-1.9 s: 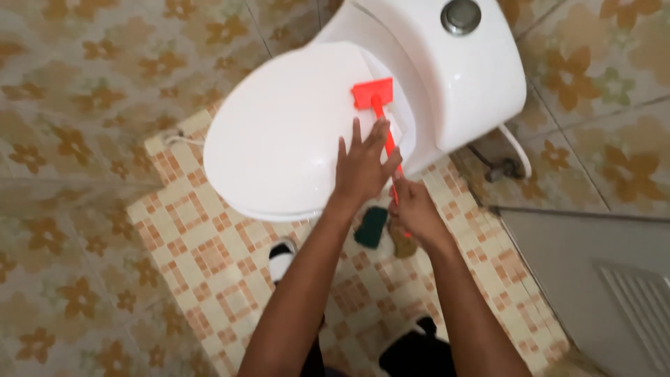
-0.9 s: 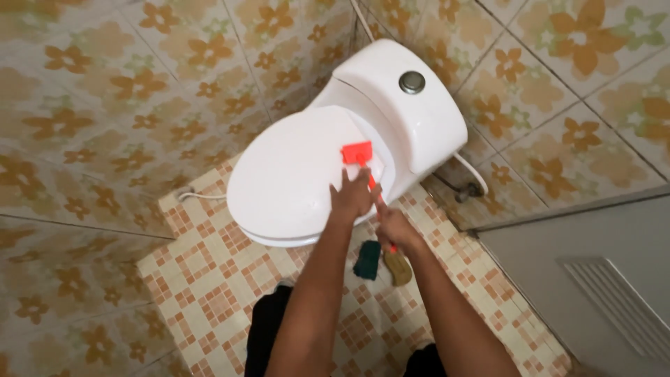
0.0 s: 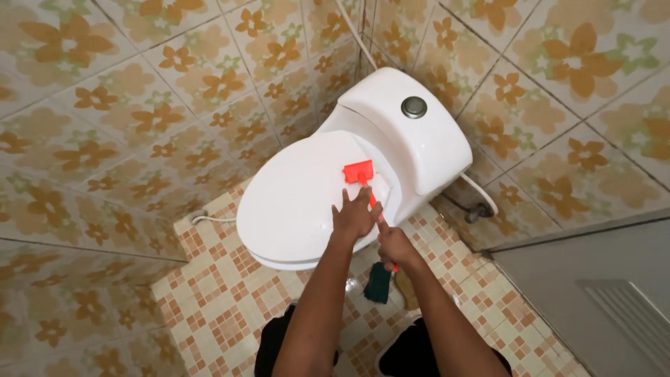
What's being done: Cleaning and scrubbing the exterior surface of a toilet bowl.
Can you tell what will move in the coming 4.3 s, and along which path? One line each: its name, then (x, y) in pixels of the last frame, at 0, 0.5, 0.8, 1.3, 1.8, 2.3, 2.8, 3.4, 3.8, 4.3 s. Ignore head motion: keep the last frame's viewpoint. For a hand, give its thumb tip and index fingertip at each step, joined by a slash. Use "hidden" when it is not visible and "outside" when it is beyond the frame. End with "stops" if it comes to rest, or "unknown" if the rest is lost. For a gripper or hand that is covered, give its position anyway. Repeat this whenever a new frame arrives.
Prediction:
red long-handled scrub brush: (372, 199) (378, 194) (376, 195) (344, 181) (314, 166) (296, 162) (290, 182) (300, 187) (363, 222) (390, 232)
left hand: (380, 206)/(366, 187) (388, 200)/(373, 181) (387, 199)/(371, 180) (355, 186)/(338, 169) (325, 172)/(309, 156) (304, 163)/(288, 151) (302, 185)/(282, 172) (311, 190)/(290, 173) (375, 230)/(358, 208) (399, 240)/(383, 216)
right hand: (380, 216)/(380, 243) (389, 214)/(386, 239) (389, 212)/(389, 235) (353, 192)/(361, 219) (327, 180)/(335, 205) (318, 188)/(313, 192) (303, 193)/(317, 219) (315, 212)/(313, 217) (372, 256)/(375, 231) (396, 261)/(406, 265)

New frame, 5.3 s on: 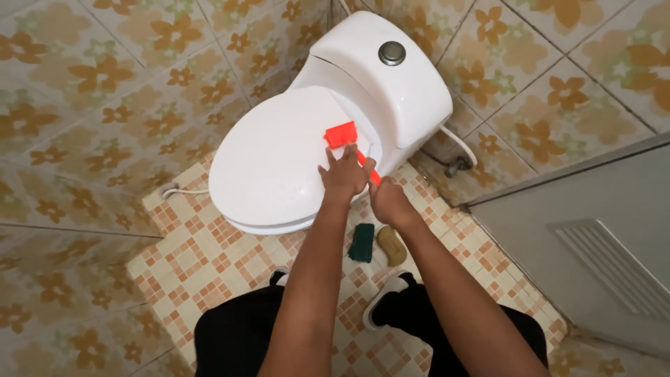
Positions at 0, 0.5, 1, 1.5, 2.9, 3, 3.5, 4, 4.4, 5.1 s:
red long-handled scrub brush: (362, 160) (366, 168) (374, 181) (363, 138) (367, 141) (367, 149) (359, 132) (360, 140) (357, 140) (346, 116)
left hand: (373, 161)/(351, 143) (378, 171)/(355, 150) (387, 186)/(364, 165) (374, 139)/(351, 122) (379, 142)/(355, 127) (378, 151)/(355, 136) (371, 133)/(346, 118) (371, 144)/(349, 124) (367, 143)/(343, 126) (355, 119)/(332, 103)
right hand: (371, 182)/(383, 189) (375, 196)/(388, 199) (383, 206)/(398, 212) (371, 159)/(386, 166) (377, 159)/(390, 172) (376, 164)/(392, 179) (368, 149)/(384, 164) (371, 167)/(384, 175) (366, 160)/(379, 174) (355, 133)/(370, 149)

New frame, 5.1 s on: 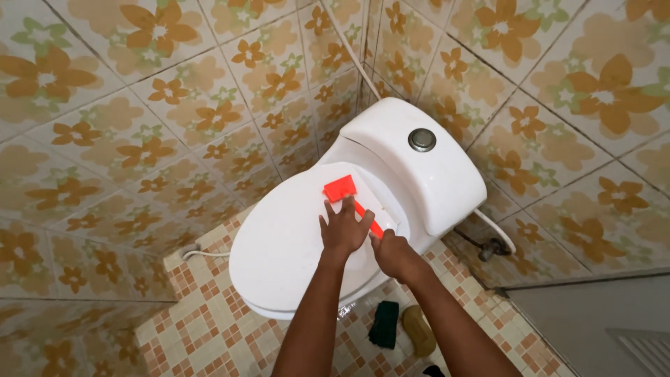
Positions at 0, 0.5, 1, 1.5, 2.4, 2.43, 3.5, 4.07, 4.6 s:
red long-handled scrub brush: (362, 213) (362, 224) (356, 208) (356, 223) (395, 256) (393, 255) (411, 280) (406, 264) (398, 247)
left hand: (371, 215)/(348, 196) (373, 231)/(348, 208) (367, 213)/(342, 193) (368, 228)/(342, 208) (409, 262)/(379, 238) (408, 260)/(378, 237) (424, 289)/(397, 261) (420, 272)/(391, 244) (411, 251)/(382, 229)
right hand: (371, 233)/(387, 248) (374, 254)/(389, 263) (369, 235)/(385, 241) (368, 252)/(384, 261) (410, 285)/(417, 292) (408, 283)/(419, 291) (424, 311)/(439, 314) (419, 295)/(432, 304) (412, 275)/(427, 289)

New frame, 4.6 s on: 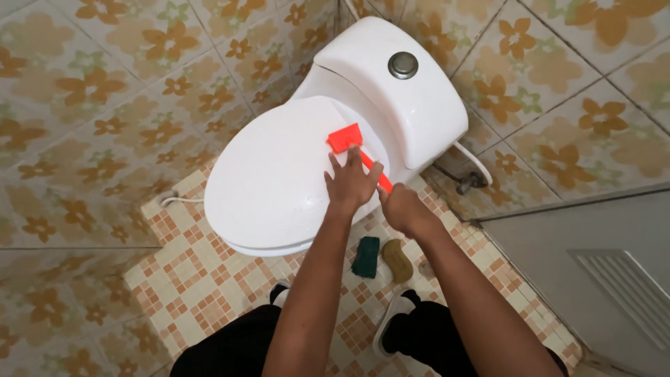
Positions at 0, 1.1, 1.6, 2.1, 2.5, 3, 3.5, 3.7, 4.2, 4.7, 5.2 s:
red long-handled scrub brush: (367, 162) (349, 119) (353, 137) (394, 111) (485, 220) outside outside (397, 369) (264, 212) (275, 201) (289, 194)
left hand: (380, 165)/(353, 146) (361, 121)/(333, 106) (370, 153)/(341, 132) (407, 178)/(384, 120) (522, 368)/(528, 251) outside outside outside (193, 313)/(260, 265) (255, 245)/(281, 217) (273, 231)/(292, 205)
right hand: (380, 188)/(395, 202) (361, 140)/(379, 152) (372, 170)/(389, 176) (442, 196)/(452, 184) outside/(564, 314) outside outside outside (220, 313)/(277, 275) (253, 247)/(279, 233) (276, 248)/(256, 264)

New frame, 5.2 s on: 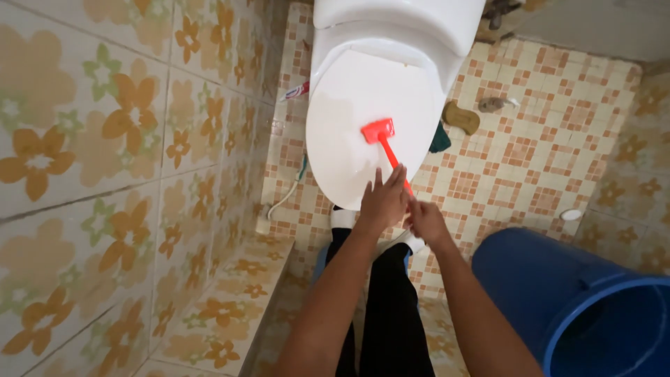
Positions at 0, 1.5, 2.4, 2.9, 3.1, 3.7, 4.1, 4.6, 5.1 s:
red long-handled scrub brush: (394, 161) (434, 152) (396, 123) (358, 108) (347, 86) (339, 108) (335, 123) (335, 106) (346, 170)
left hand: (406, 192)/(402, 168) (444, 182)/(445, 156) (409, 147)/(405, 127) (374, 130)/(367, 109) (356, 95)/(349, 80) (358, 117)/(346, 102) (352, 131)/(339, 118) (355, 114)/(340, 99) (363, 182)/(347, 165)
right hand: (411, 199)/(404, 215) (450, 188)/(440, 209) (414, 153)/(416, 180) (380, 133)/(386, 163) (375, 128)/(364, 109) (366, 122)/(386, 145) (362, 138)/(384, 158) (364, 122)/(385, 144) (379, 187)/(383, 185)

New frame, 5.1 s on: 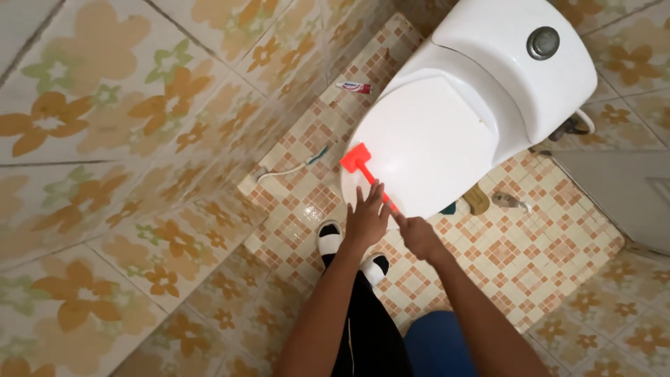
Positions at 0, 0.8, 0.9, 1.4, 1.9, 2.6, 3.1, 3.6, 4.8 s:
red long-handled scrub brush: (376, 185) (389, 194) (399, 179) (440, 225) (460, 216) (489, 244) (506, 237) (473, 264) (409, 231)
left hand: (389, 203)/(380, 182) (408, 216)/(396, 195) (417, 199)/(405, 178) (459, 249)/(447, 226) (478, 239)/(466, 216) (502, 270)/(494, 242) (519, 259)/(509, 233) (489, 291)/(477, 263) (427, 253)/(413, 229)
right hand: (398, 216)/(397, 217) (414, 225)/(424, 252) (423, 209)/(433, 237) (465, 258)/(469, 288) (483, 251)/(484, 282) (501, 281)/(493, 310) (521, 270)/(511, 296) (489, 298)/(489, 326) (432, 266)/(442, 295)

